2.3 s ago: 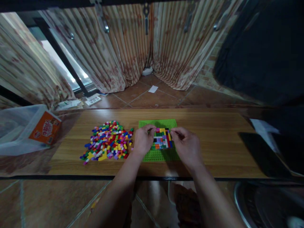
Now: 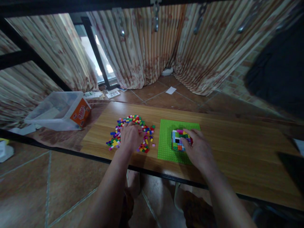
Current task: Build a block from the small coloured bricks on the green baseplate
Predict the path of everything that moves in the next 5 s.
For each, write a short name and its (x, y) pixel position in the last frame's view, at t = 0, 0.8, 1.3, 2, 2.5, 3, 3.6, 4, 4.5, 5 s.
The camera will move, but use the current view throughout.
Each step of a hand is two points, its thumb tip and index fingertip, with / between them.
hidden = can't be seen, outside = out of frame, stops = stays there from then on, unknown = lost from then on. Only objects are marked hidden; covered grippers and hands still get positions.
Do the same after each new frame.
magenta brick: hidden hidden (172, 132) (177, 132) (190, 132) (179, 131) stops
left hand: (142, 131)/(142, 132) (147, 131)/(146, 130) (173, 134)/(174, 132) (166, 132)/(168, 131) (142, 132)/(143, 132) (170, 139)/(171, 130) (178, 142)/(178, 131) (178, 143)/(178, 131) (160, 135)/(163, 131) (144, 132)/(151, 126)
right hand: (183, 137)/(183, 130) (185, 135)/(184, 128) (174, 134)/(170, 131) (178, 133)/(176, 129) (192, 133)/(189, 132) (179, 131)/(178, 129) (183, 131)/(181, 130) (182, 131)/(181, 130) (186, 131)/(185, 128) (188, 131)/(187, 128)

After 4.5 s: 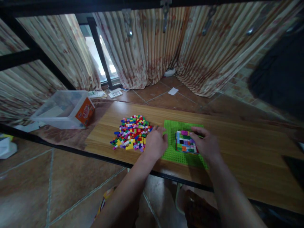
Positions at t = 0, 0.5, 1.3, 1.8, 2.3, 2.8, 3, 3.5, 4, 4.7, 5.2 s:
small blue brick: hidden hidden hidden (149, 124) (165, 126) (168, 131) (166, 132) (141, 125) (132, 123) (146, 130) (146, 130)
tiny pink brick: hidden hidden hidden hidden (168, 129) (171, 135) (167, 135) (135, 155) (141, 145) (150, 132) hidden
left hand: (164, 135)/(166, 132) (148, 132)/(154, 126) (151, 127)/(150, 124) (149, 125)/(151, 120) (167, 127)/(163, 123) (176, 133)/(171, 133) (170, 133)/(167, 133) (147, 125)/(142, 126) (136, 124)/(132, 124) (149, 134)/(148, 131) (149, 132)/(148, 128)
right hand: (190, 132)/(189, 129) (192, 132)/(190, 129) (193, 131)/(191, 128) (193, 131)/(191, 128) (176, 133)/(174, 130) (170, 130)/(170, 133) (168, 130)/(167, 132) (152, 132)/(150, 131) (134, 157)/(133, 158) (150, 132)/(150, 133) (153, 134)/(151, 135)

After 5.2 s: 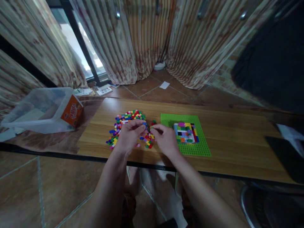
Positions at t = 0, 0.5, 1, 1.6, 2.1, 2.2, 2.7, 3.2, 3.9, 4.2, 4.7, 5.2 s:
small blue brick: (145, 125) (150, 125) (172, 124) (178, 125) hidden hidden hidden hidden hidden hidden hidden hidden
left hand: (149, 127)/(146, 123) (152, 127)/(151, 126) (171, 126)/(173, 124) (178, 126)/(179, 126) (178, 124)/(181, 125) (178, 124)/(180, 124) (177, 125)/(178, 118) (161, 120)/(164, 114) (128, 125)/(133, 122) (109, 131)/(111, 127) (112, 135)/(114, 132) (137, 123)/(136, 119)
right hand: (151, 129)/(149, 130) (165, 125)/(160, 125) (203, 121)/(198, 121) (213, 121)/(207, 120) (210, 122)/(204, 122) (210, 122)/(204, 122) (207, 123)/(202, 123) (203, 123)/(198, 123) (197, 123)/(194, 123) (197, 124)/(193, 123) (194, 125)/(191, 124) (203, 122)/(198, 122)

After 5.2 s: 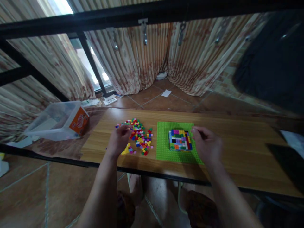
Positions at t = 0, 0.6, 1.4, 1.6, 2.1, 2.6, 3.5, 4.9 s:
square blue brick: (130, 129) (168, 131) (173, 130) stops
left hand: (133, 131)/(134, 128) (169, 136)/(169, 132) (171, 134)/(173, 131) (172, 134)/(173, 131) (171, 135)/(173, 131) (171, 137)/(171, 132) (140, 145)/(143, 146) (165, 139)/(166, 140)
right hand: (194, 129)/(191, 130) (197, 129)/(191, 129) (199, 129)/(194, 129) (198, 130)/(193, 130) (193, 132)/(188, 133) (184, 132)/(181, 132) (178, 132)/(176, 132) (183, 130)/(179, 130)

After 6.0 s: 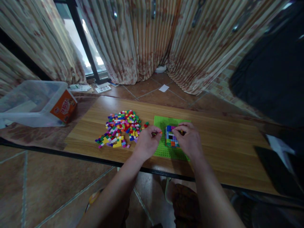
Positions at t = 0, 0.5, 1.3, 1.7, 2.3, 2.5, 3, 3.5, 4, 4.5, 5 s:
tiny orange brick: (161, 132) (162, 133) (163, 131) (165, 132) (177, 131) (175, 131) stops
tiny white brick: hidden hidden hidden hidden hidden hidden hidden hidden (162, 131) (165, 133) (172, 134)
left hand: (160, 135)/(163, 134) (160, 136)/(164, 135) (161, 134)/(164, 130) (162, 134)/(164, 130) (161, 133)/(165, 131) (161, 133)/(165, 132) (160, 133)/(164, 131) (161, 133)/(165, 131) (161, 134)/(165, 131) (166, 135)/(167, 132) (176, 135)/(174, 130)
right hand: (174, 129)/(172, 131) (174, 129)/(172, 132) (165, 132)/(163, 131) (166, 131)/(163, 133) (179, 130)/(177, 132) (178, 130)/(175, 132) (176, 129)/(175, 133) (177, 127)/(177, 132) (176, 127)/(176, 132) (181, 129)/(178, 131) (175, 135)/(170, 135)

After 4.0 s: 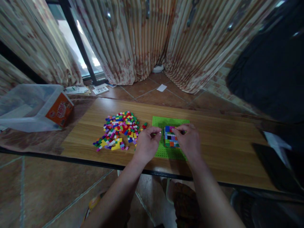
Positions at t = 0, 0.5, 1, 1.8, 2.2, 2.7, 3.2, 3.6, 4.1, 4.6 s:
tiny white brick: (160, 132) (164, 134) (170, 135) (175, 131) (174, 131) (175, 130) (174, 130) (175, 129) hidden hidden
green and red brick piece: (144, 125) (144, 125) (144, 125) (144, 125) (144, 125) (144, 125) (144, 125) (144, 125) (144, 124) (166, 131)
left hand: (160, 135)/(163, 132) (164, 136)/(166, 132) (174, 136)/(173, 131) (146, 128)/(144, 125) (145, 129)/(144, 128) (145, 129)/(145, 128) (144, 130)/(145, 126) (145, 126)/(146, 125) (143, 127)/(146, 126) (165, 131)/(164, 127)
right hand: (175, 127)/(174, 132) (179, 129)/(176, 131) (173, 136)/(168, 136) (176, 131)/(173, 131) (175, 131)/(175, 132) (176, 128)/(176, 131) (174, 129)/(175, 131) (176, 126)/(176, 130) (186, 123)/(183, 127) (169, 131)/(164, 124)

